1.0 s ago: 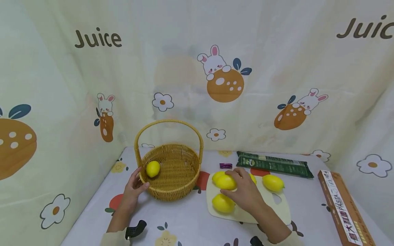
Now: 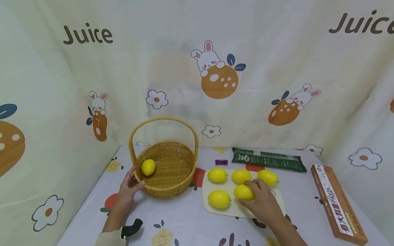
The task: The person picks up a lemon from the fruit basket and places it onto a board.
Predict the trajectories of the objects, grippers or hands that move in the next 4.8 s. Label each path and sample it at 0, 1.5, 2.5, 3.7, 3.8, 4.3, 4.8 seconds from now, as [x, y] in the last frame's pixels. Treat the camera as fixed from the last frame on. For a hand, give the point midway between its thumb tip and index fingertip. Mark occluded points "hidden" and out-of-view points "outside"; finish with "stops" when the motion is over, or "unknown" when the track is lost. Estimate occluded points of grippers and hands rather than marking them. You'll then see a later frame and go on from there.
yellow lemon: [148, 167] [148, 167] [148, 167] [147, 166] [146, 167] [147, 167] [151, 174]
right hand: [246, 189] [222, 182] [168, 171] [155, 172] [155, 172] [154, 173] [158, 171]

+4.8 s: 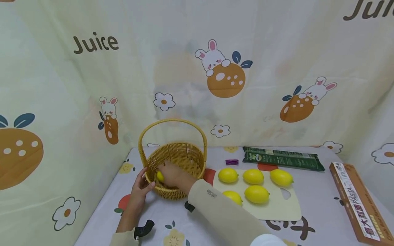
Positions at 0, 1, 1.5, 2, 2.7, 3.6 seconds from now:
yellow lemon: [161, 176] [178, 171] [188, 174] [209, 177] [247, 181] [285, 194]
right hand: [168, 172] [186, 169] [195, 172] [215, 177] [251, 182] [287, 194]

